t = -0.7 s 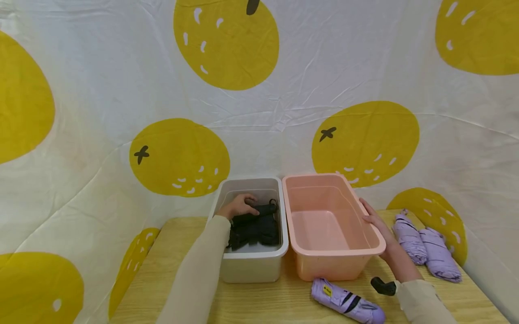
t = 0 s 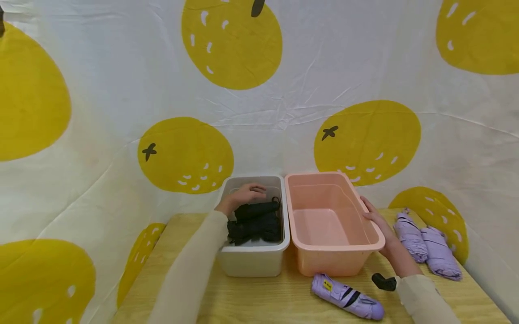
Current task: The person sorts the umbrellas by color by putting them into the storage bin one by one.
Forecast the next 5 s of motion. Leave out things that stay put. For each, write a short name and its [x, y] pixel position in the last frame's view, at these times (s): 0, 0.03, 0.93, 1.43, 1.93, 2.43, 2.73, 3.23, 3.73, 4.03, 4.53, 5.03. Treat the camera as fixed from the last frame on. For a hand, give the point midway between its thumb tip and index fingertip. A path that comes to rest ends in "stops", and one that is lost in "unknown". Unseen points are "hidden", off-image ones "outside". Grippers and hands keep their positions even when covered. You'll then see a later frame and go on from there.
purple folded umbrella: [411, 238] [411, 238] [411, 238] [411, 238] [411, 238] [411, 238] [411, 238] [411, 238] [410, 237] [410, 234] [402, 237] [399, 235]
left hand: [264, 194] [265, 193] [238, 183] [217, 204] [219, 206] [214, 208] stops
right hand: [364, 206] [364, 206] [364, 205] [363, 204] [362, 202] [363, 203] [363, 203] [379, 204] [400, 224] [407, 233] [400, 236] [396, 233]

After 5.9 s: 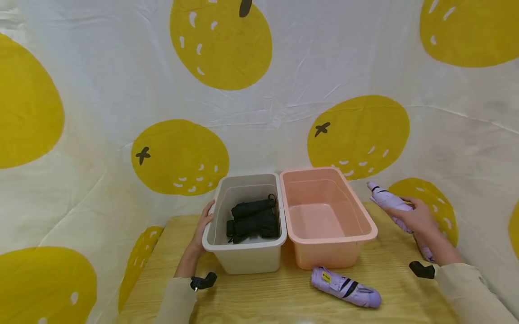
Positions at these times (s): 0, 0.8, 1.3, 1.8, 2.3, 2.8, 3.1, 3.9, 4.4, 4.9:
purple folded umbrella: [394, 208] [366, 177] [335, 177] [323, 181] [319, 187] [317, 190] [314, 192] [313, 194] [311, 200] [311, 205]
right hand: [397, 204] [368, 174] [334, 176] [321, 181] [317, 187] [313, 192] [312, 193] [309, 196] [308, 200] [306, 208]

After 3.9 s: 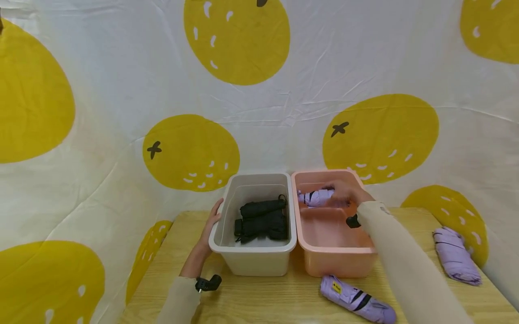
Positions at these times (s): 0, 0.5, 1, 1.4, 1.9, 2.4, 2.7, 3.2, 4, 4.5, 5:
purple folded umbrella: [326, 198] [324, 204] [323, 209] stops
right hand: [322, 200] [320, 203] [318, 212] [324, 211] [316, 198] [313, 184] [331, 183] [399, 191] [442, 233] [447, 238] [451, 250]

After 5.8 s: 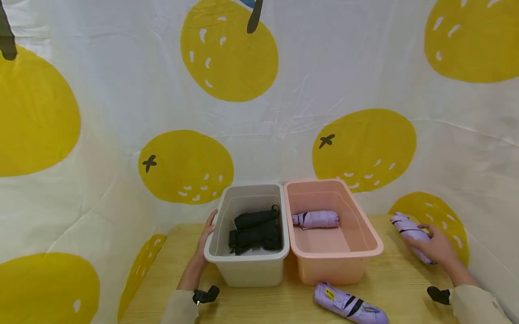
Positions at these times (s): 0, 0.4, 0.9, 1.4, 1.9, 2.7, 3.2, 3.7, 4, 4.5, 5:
purple folded umbrella: [414, 238] [403, 222] [380, 205] [345, 197] [329, 202] [321, 215] [321, 221] [320, 223] [319, 224] [317, 225] [318, 231]
right hand: [416, 234] [401, 217] [375, 202] [339, 198] [324, 204] [317, 215] [316, 222] [318, 224] [316, 225] [314, 217] [318, 226]

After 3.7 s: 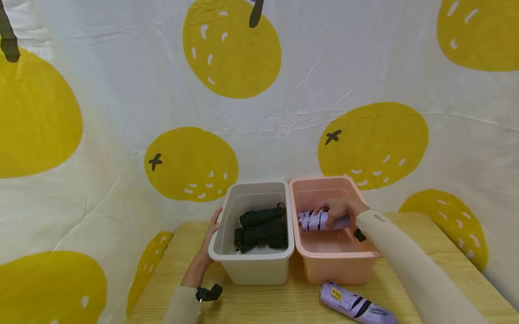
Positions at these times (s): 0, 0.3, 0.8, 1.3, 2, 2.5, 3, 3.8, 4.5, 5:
right hand: [324, 223] [322, 223] [320, 215] [324, 224] [317, 223] [312, 208] [328, 163] [353, 241] [342, 308] [332, 305]

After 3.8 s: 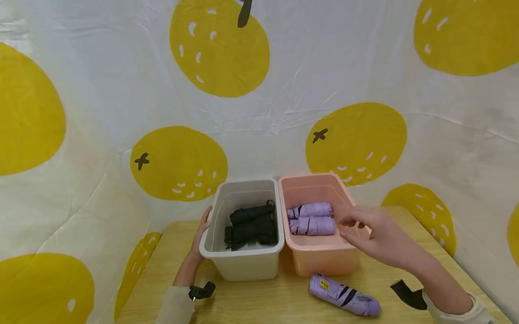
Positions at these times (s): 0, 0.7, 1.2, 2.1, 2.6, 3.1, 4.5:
purple umbrella with yellow tag: [345, 296] [344, 296] [343, 298] [387, 296] [390, 268] [387, 244] [383, 198]
right hand: [341, 235] [330, 298] [321, 296] [370, 293] [376, 254] [374, 235] [369, 191]

